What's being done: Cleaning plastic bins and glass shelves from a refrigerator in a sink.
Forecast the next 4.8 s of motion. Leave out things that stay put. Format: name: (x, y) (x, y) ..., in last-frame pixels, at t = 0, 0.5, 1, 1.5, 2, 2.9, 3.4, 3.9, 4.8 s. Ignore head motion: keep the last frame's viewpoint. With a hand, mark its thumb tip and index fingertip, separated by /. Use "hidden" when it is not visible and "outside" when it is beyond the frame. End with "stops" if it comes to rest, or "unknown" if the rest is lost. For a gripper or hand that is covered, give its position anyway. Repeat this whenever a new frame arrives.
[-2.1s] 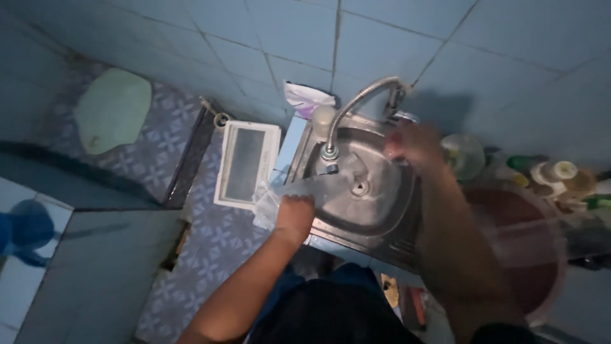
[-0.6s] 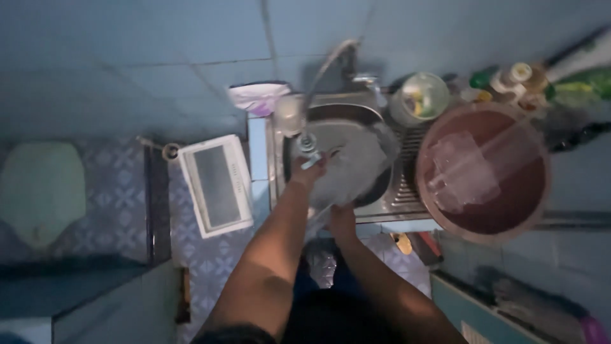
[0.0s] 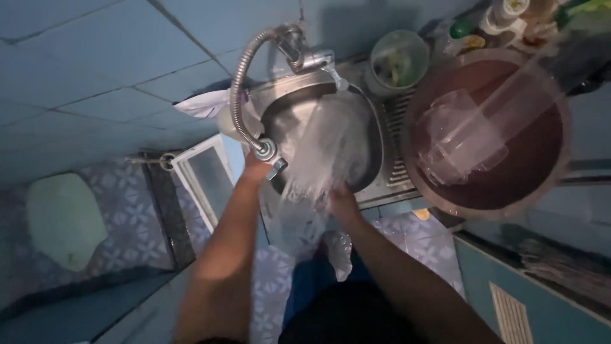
long clear plastic fridge bin: (320, 177) (301, 193) (303, 223) (316, 203) (350, 191) (403, 211) (404, 197) (391, 197) (390, 193)
left hand: (266, 147)/(269, 145) (285, 238)/(307, 238) (270, 240)/(304, 233) (296, 211)/(316, 209) (316, 181)/(315, 173) (306, 163)/(322, 168) (304, 158)/(313, 155) (295, 156)/(304, 156) (299, 165)/(304, 162)
right hand: (328, 189)/(327, 179) (315, 191)/(307, 191) (322, 194)/(321, 193) (337, 207)/(331, 203) (399, 198)/(384, 193) (512, 235)/(465, 217) (481, 232)/(461, 223) (479, 244)/(441, 232) (492, 228)/(454, 226)

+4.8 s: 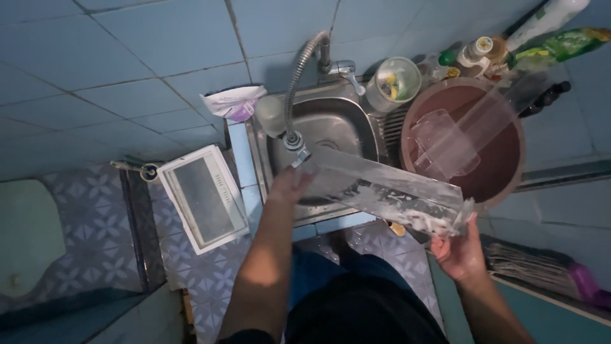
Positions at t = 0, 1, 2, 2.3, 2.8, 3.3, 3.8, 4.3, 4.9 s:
long clear plastic fridge bin: (382, 189) (389, 195) (393, 178) (405, 179) (372, 182) (284, 186) (255, 218) (285, 167) (285, 161)
left hand: (293, 168)/(297, 165) (293, 165)/(303, 163) (309, 163)/(302, 143) (315, 163)/(312, 146) (282, 171)/(292, 169) (216, 226)/(213, 221) (245, 267)/(218, 267) (277, 205)/(254, 206) (268, 185)/(245, 188)
right hand: (475, 214)/(442, 216) (480, 219)/(447, 220) (474, 220)/(448, 240) (492, 228)/(461, 247) (468, 199)/(442, 227) (351, 154)/(338, 158) (288, 164)/(281, 161) (308, 132)/(302, 131) (297, 155)/(291, 157)

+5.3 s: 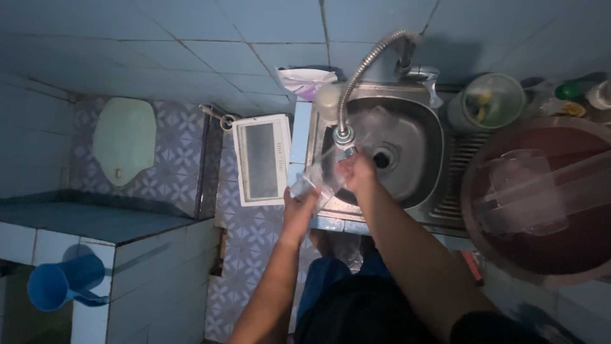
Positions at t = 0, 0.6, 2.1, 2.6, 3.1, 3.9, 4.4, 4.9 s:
long clear plastic fridge bin: (339, 161) (345, 187) (348, 176) (337, 179) (324, 184) (335, 182) (367, 172) (303, 222)
left hand: (317, 191)/(286, 187) (319, 221)/(319, 208) (281, 220)/(278, 210) (309, 244)/(289, 217) (297, 240)/(286, 222) (294, 222)/(308, 224) (301, 224)/(315, 214) (248, 264)/(260, 259)
right hand: (349, 151)/(347, 154) (360, 177)/(346, 182) (383, 167)/(381, 159) (364, 152)/(352, 155) (327, 192)/(335, 170) (342, 216)/(339, 207) (379, 165)/(381, 156) (358, 168)/(358, 160)

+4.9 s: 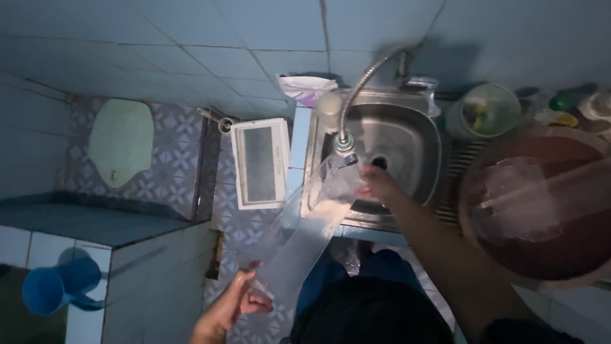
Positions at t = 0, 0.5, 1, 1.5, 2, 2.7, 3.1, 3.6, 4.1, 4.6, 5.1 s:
long clear plastic fridge bin: (305, 229) (292, 232) (295, 221) (288, 226) (286, 216) (318, 203) (327, 194) (343, 171) (388, 177) (407, 190) (389, 196)
left hand: (250, 272)/(262, 267) (247, 288)/(236, 267) (250, 294)/(229, 257) (255, 301)/(242, 290) (240, 282)/(208, 265) (277, 251)/(267, 248) (261, 241)/(273, 234) (261, 181)/(278, 180) (301, 154)/(316, 159) (348, 145)/(357, 146) (357, 156)/(356, 158)
right hand: (361, 176)/(361, 168) (348, 176)/(345, 173) (372, 155)/(359, 171) (355, 161)/(345, 162) (351, 158)/(337, 161) (365, 128)/(366, 143) (371, 119)/(378, 136) (404, 144)/(413, 133) (468, 194)/(486, 175) (426, 247)/(477, 246) (393, 253)/(438, 248)

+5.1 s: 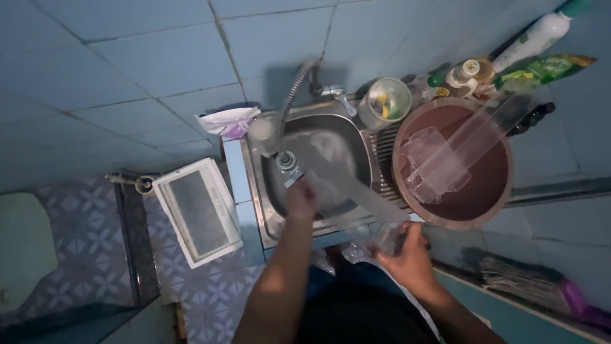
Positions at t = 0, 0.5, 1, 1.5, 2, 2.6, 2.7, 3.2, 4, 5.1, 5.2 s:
long clear plastic fridge bin: (346, 201) (358, 200) (356, 219) (327, 193) (264, 211) (253, 220) (253, 219) (246, 241) (263, 229) (267, 222) (287, 209)
left hand: (302, 175)/(302, 178) (293, 176)/(314, 177) (281, 185)/(302, 180) (265, 209)/(274, 201) (246, 243)/(227, 235) (242, 259)/(226, 247) (247, 258)/(228, 245) (248, 274)/(232, 271) (243, 278)/(246, 268) (234, 265)/(235, 238) (242, 252)/(249, 224)
right hand: (371, 250)/(404, 229) (379, 258)/(405, 235) (409, 256)/(416, 256) (412, 226)/(417, 209) (315, 199)/(318, 183) (290, 190)/(285, 188) (294, 178)/(288, 172) (275, 172)/(269, 182) (339, 173)/(315, 166) (341, 175)/(331, 172) (360, 178)/(352, 167)

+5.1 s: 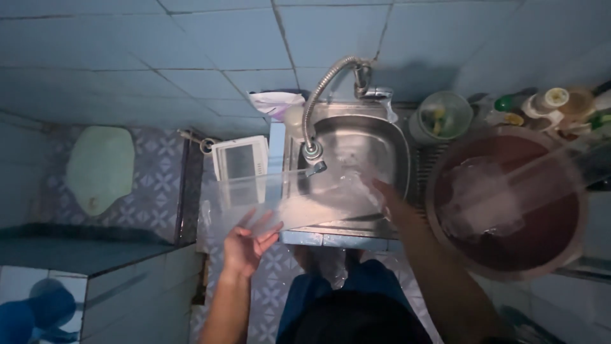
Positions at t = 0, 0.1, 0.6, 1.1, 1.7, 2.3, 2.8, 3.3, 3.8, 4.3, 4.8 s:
long clear plastic fridge bin: (291, 204) (312, 198) (405, 223) (365, 228) (367, 235) (359, 215) (348, 193) (374, 208) (410, 242) (386, 244) (364, 231)
left hand: (248, 230)/(258, 208) (259, 221)/(274, 200) (308, 176)/(321, 179) (323, 166)/(347, 163) (356, 189)/(360, 191) (333, 166)/(337, 165) (347, 191)/(349, 195) (319, 161)/(326, 158) (332, 163)/(339, 161) (320, 144)/(333, 145) (298, 163)/(307, 165)
right hand: (377, 183)/(369, 178) (395, 192)/(391, 179) (437, 271)/(493, 229) (375, 312)/(366, 288) (369, 286)/(349, 268) (355, 265)/(340, 251) (344, 249)/(339, 222) (400, 241)/(437, 219) (481, 274)/(479, 269) (454, 295)/(440, 294) (446, 258)/(413, 270)

